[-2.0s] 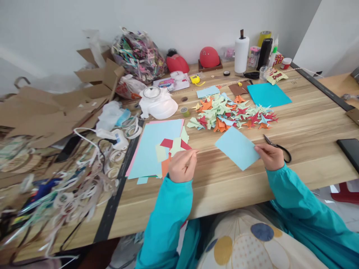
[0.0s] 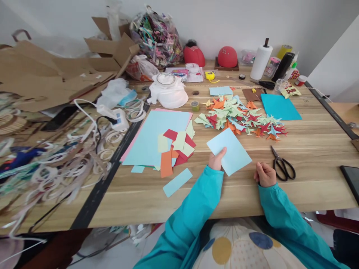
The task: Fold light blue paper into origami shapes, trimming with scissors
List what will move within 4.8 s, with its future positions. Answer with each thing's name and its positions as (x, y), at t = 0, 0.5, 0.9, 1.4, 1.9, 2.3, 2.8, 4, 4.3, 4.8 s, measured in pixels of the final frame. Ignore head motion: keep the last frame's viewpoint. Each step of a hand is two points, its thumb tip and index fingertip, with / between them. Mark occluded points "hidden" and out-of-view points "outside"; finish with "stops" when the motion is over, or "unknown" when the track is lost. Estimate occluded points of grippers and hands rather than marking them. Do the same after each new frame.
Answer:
light blue paper square: (229, 152) (247, 153) (239, 147) (238, 148) (243, 144) (245, 152) (237, 153) (235, 150) (235, 153) (234, 157)
left hand: (227, 148)/(224, 144) (230, 153)/(233, 146) (238, 154)/(236, 155) (232, 150)/(234, 155) (230, 151)/(225, 142) (237, 166)/(241, 163) (238, 164)/(240, 163) (238, 161)/(241, 159) (239, 163)/(243, 160) (229, 169)/(231, 169)
right hand: (256, 164)/(256, 173) (253, 163)/(250, 160) (250, 161)/(249, 160) (250, 160)/(248, 163) (247, 162)/(246, 164) (252, 161)/(252, 163) (246, 165)/(247, 159) (242, 159)/(240, 160) (243, 161)/(240, 161) (244, 165)/(239, 165)

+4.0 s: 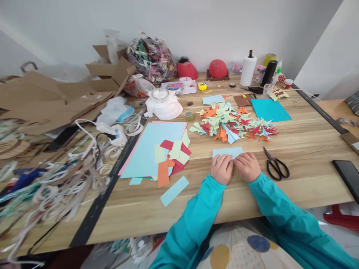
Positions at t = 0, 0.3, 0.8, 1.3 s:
left hand: (232, 164)/(235, 162) (232, 166)/(236, 163) (223, 173)/(225, 172) (218, 171)/(222, 168)

